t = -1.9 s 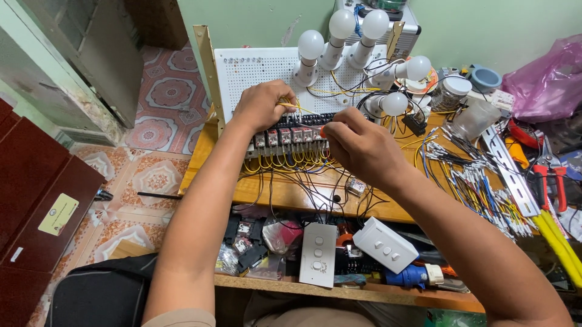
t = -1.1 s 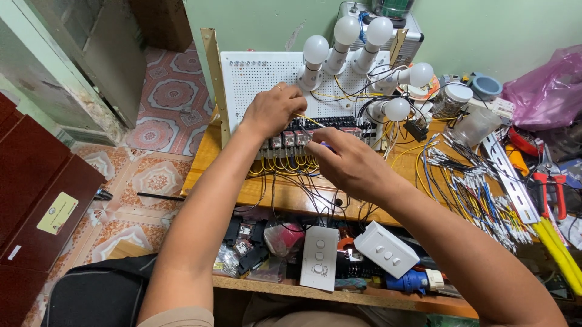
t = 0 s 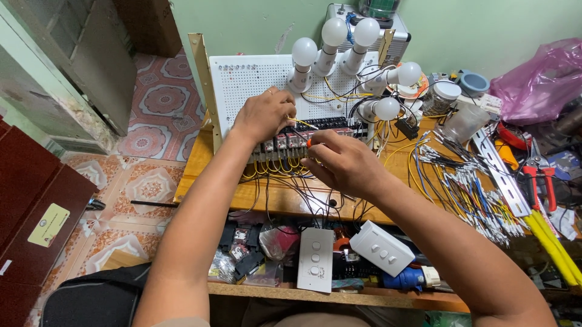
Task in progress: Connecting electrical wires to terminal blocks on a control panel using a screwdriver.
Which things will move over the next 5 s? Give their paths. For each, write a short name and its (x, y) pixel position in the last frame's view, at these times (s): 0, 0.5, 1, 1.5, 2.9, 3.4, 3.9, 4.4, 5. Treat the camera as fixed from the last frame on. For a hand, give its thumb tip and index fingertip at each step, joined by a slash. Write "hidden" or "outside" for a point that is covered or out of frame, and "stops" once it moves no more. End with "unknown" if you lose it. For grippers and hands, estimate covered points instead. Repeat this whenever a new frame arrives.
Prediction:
right hand: (307, 159)/(308, 156) (306, 158)/(310, 157) (304, 160)/(308, 158) (306, 156)/(304, 153) (317, 147)/(307, 140) (317, 148)/(308, 143) (316, 149)/(308, 146) (315, 153)/(309, 150) (314, 154)/(309, 150)

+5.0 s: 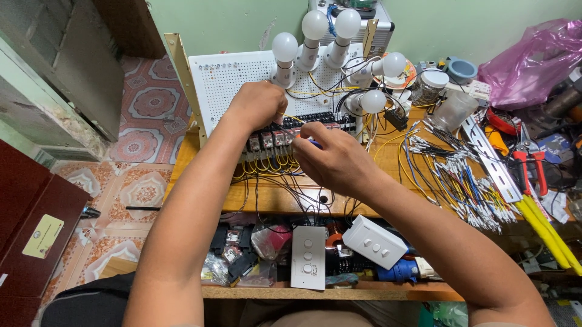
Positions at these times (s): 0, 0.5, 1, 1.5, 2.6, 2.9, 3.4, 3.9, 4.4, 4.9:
orange and blue screwdriver: (301, 137) (300, 137) (296, 137) (297, 137) (286, 133) (289, 134) (303, 139) (366, 147) (366, 153) (363, 156)
short yellow wire with white ends: (288, 116) (285, 115) (282, 113) (283, 115) (281, 113) (281, 112) (278, 110) (252, 84) (245, 82) (255, 100)
left hand: (283, 119)/(278, 114) (278, 119)/(272, 109) (277, 114)/(275, 112) (277, 115)/(276, 113) (278, 114)/(278, 112) (279, 114)/(278, 112) (275, 111)/(277, 109) (252, 89)/(257, 87) (247, 87)/(253, 90) (259, 112)/(264, 97)
right hand: (299, 151)/(293, 147) (302, 153)/(295, 148) (300, 152)/(287, 146) (299, 154)/(291, 145) (296, 151)/(290, 139) (294, 148)/(296, 142) (302, 149)/(305, 139) (387, 144)/(383, 141) (389, 150)/(385, 146) (386, 152)/(381, 148)

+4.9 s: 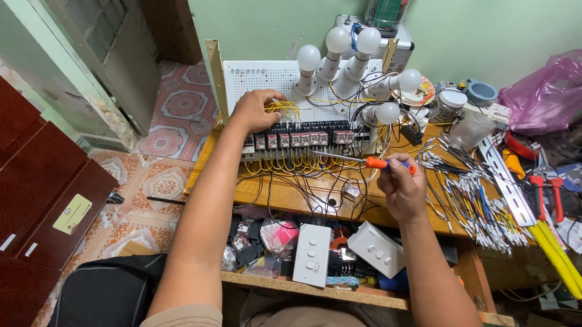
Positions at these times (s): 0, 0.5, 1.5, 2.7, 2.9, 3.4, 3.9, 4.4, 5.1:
short yellow wire with white ends: (276, 104) (279, 103) (281, 102) (279, 102) (278, 102) (277, 97) (276, 98) (275, 95) (268, 85)
left hand: (279, 114)/(285, 101) (282, 113)/(286, 102) (283, 112)/(288, 100) (282, 115)/(285, 100) (273, 110)/(283, 98) (266, 107)/(278, 96) (266, 108)/(278, 97) (266, 106)/(278, 97) (262, 98)/(274, 95)

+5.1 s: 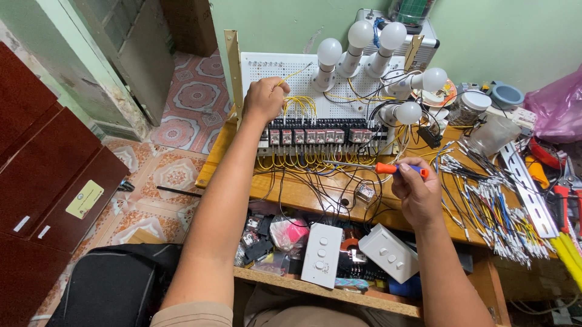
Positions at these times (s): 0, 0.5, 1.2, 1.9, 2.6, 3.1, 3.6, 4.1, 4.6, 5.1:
orange and blue screwdriver: (382, 168) (381, 169) (380, 169) (381, 169) (365, 155) (340, 145) (330, 140) (328, 137) (329, 135) (324, 133)
short yellow wire with white ends: (286, 80) (287, 81) (297, 89) (298, 85) (320, 94) stops
left hand: (279, 93)/(291, 91) (279, 95)/(294, 91) (299, 110)/(304, 99) (310, 101)/(308, 102) (317, 116)/(311, 108) stops
right hand: (403, 165)/(400, 161) (402, 165)/(399, 161) (398, 167)/(397, 163) (400, 166)/(398, 162) (369, 169)/(375, 160) (341, 155)/(345, 148) (330, 152)/(328, 145) (328, 156)/(326, 146) (328, 148)/(321, 138) (326, 145)/(316, 137)

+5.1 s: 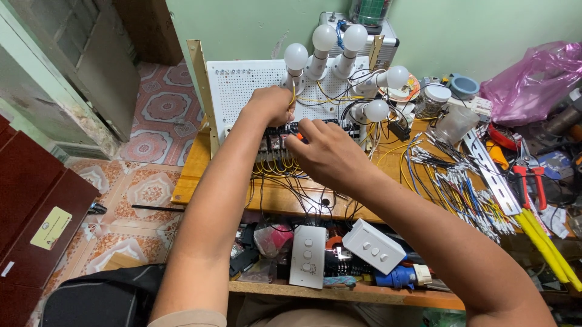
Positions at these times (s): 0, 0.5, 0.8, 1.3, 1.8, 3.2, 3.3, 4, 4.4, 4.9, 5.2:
orange and blue screwdriver: (299, 137) (300, 143) (301, 141) (322, 130) (317, 135) (313, 137) (312, 137) (313, 140) stops
short yellow wire with white ends: (294, 98) (293, 99) (292, 99) (293, 100) (295, 100) (295, 111) stops
right hand: (302, 149)/(291, 142) (303, 157)/(292, 151) (306, 154)/(296, 150) (325, 135)/(324, 134) (320, 140)/(319, 141) (316, 148)/(312, 143) (315, 149)/(311, 142) (317, 149)/(305, 145) (317, 148)/(308, 144) (311, 151)/(306, 147) (310, 157)/(301, 149)

